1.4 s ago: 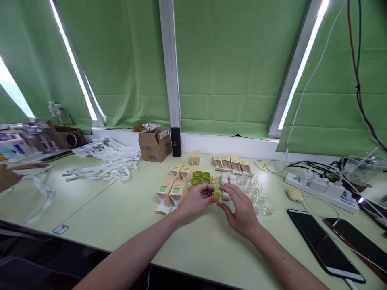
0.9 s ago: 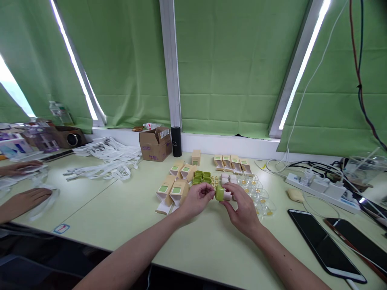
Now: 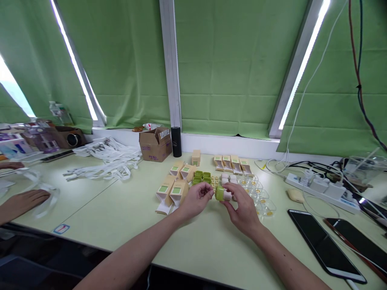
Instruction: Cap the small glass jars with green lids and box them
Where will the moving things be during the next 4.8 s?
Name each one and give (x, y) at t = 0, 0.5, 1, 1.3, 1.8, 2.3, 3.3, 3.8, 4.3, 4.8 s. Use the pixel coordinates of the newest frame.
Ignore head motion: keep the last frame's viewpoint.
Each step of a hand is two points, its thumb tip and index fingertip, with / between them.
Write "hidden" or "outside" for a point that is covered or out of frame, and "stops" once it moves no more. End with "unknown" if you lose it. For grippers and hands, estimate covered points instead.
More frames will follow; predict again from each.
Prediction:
left hand: (217, 192)/(212, 195) (215, 190)/(211, 193) (211, 189)/(211, 179) (219, 197)/(224, 178) (219, 198)/(222, 183) (217, 198)/(221, 185) (219, 199)/(221, 185) (218, 193)/(217, 186) (215, 186)/(214, 201) (216, 200)/(226, 190)

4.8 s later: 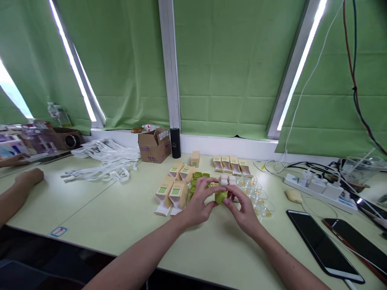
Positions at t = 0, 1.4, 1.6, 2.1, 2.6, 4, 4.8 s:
green square lid with gold ring: (221, 196) (211, 181) (210, 180) (210, 181) (213, 184) (219, 191) (218, 189)
white inner cap: hidden hidden (233, 191) (231, 186) (229, 189) (224, 192) (223, 192)
left hand: (215, 201)/(225, 191) (209, 185)/(209, 175) (208, 184)/(207, 174) (209, 184)/(209, 174) (214, 188)/(214, 177) (221, 198)/(217, 190) (220, 198)/(219, 183)
right hand: (225, 198)/(221, 188) (231, 196)/(227, 194) (226, 192)/(227, 188) (235, 188)/(231, 183) (229, 194)/(227, 183) (224, 192)/(222, 188) (224, 193)/(225, 191)

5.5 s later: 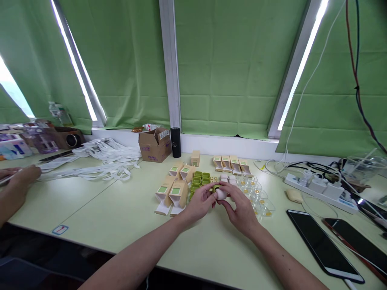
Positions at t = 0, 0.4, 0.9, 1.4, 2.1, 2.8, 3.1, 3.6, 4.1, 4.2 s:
left hand: (221, 193)/(221, 183) (221, 194)/(223, 182) (222, 195)/(223, 184) (223, 194)/(223, 183) (222, 195)/(221, 182) (225, 196)/(224, 185) (225, 196)/(224, 186) (220, 193)/(223, 184) (214, 185)/(218, 188) (213, 185)/(218, 189)

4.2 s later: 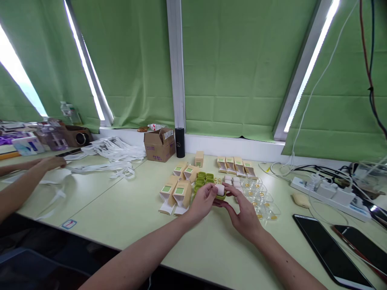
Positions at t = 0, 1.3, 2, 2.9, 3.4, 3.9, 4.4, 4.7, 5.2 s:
green square lid with gold ring: (220, 197) (221, 193) (211, 184) (208, 182) stops
white inner cap: (220, 189) hidden (217, 189) (213, 187) (211, 185) (209, 182) (210, 183) (211, 184) (210, 187)
small clear glass jar: hidden hidden hidden (222, 206) (224, 194) (231, 190) (230, 190) (228, 188) (224, 191)
left hand: (217, 186)/(222, 190) (221, 199)/(223, 188) (216, 181)/(216, 185) (212, 179)/(211, 179) (210, 178)/(209, 178) (206, 175)/(208, 181) (208, 176)/(208, 181) (209, 177)/(208, 181) (212, 181)/(209, 176)
right hand: (226, 202)/(224, 188) (228, 200)/(231, 185) (260, 180)/(257, 180) (228, 210)/(224, 204) (222, 200)/(223, 188) (239, 189)/(229, 181) (238, 188)/(231, 185) (235, 187)/(229, 181) (223, 199)/(228, 186)

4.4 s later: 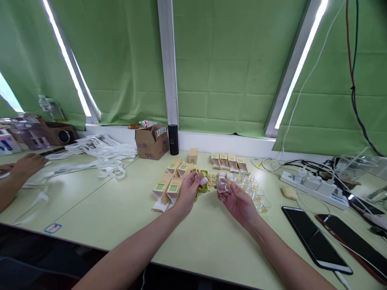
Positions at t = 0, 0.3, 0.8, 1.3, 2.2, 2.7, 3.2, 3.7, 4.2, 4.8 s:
green square lid with gold ring: (200, 181) (201, 182) (200, 180) (201, 181) (204, 179) (211, 182) (210, 182) (210, 183) (216, 183) (215, 182)
white inner cap: (204, 180) (205, 181) (204, 184) (204, 180) (209, 184) (213, 187) (213, 187) (213, 188) hidden hidden
small clear glass jar: (223, 186) (222, 185) (218, 188) (217, 189) (214, 190) (215, 191) (215, 191) (215, 192) (219, 188) (216, 188)
left hand: (201, 173)/(201, 178) (202, 174)/(202, 178) (205, 178)/(203, 173) (201, 173)/(204, 177) (206, 177)/(210, 178) (212, 182)/(211, 178) (212, 184)/(211, 178) (213, 186)/(212, 179) (209, 180)/(209, 175) (215, 187)/(212, 178)
right hand: (231, 184)/(224, 181) (228, 183)/(223, 177) (217, 195)/(221, 182) (219, 201)/(217, 187) (217, 191)/(215, 189) (218, 191)/(216, 188) (218, 191)/(216, 187) (219, 191)/(216, 187) (225, 186)/(221, 184) (221, 189)/(222, 176)

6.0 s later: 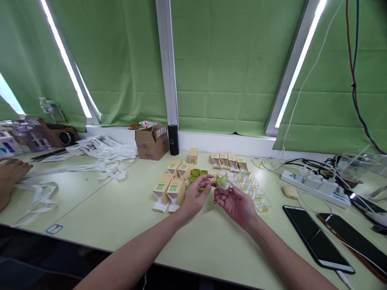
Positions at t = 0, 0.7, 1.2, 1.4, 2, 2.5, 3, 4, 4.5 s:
green square lid with gold ring: (222, 182) (218, 185) (216, 186) (214, 185) (213, 189) (216, 192) (215, 198) stops
small clear glass jar: (224, 187) (220, 188) (218, 190) (217, 189) (219, 189) (217, 196) (216, 204) stops
left hand: (211, 185)/(213, 178) (212, 184)/(211, 178) (214, 186)/(210, 176) (215, 188)/(212, 177) (212, 197)/(215, 182) (217, 201)/(221, 186) (218, 208)/(219, 196) (210, 175)/(214, 175) (214, 177)/(218, 176)
right hand: (232, 183)/(221, 185) (227, 188)/(223, 180) (223, 190)/(220, 179) (222, 192)/(222, 178) (220, 196)/(225, 176) (230, 187)/(234, 176) (232, 187)/(234, 177) (233, 184)/(230, 183) (232, 184)/(228, 184)

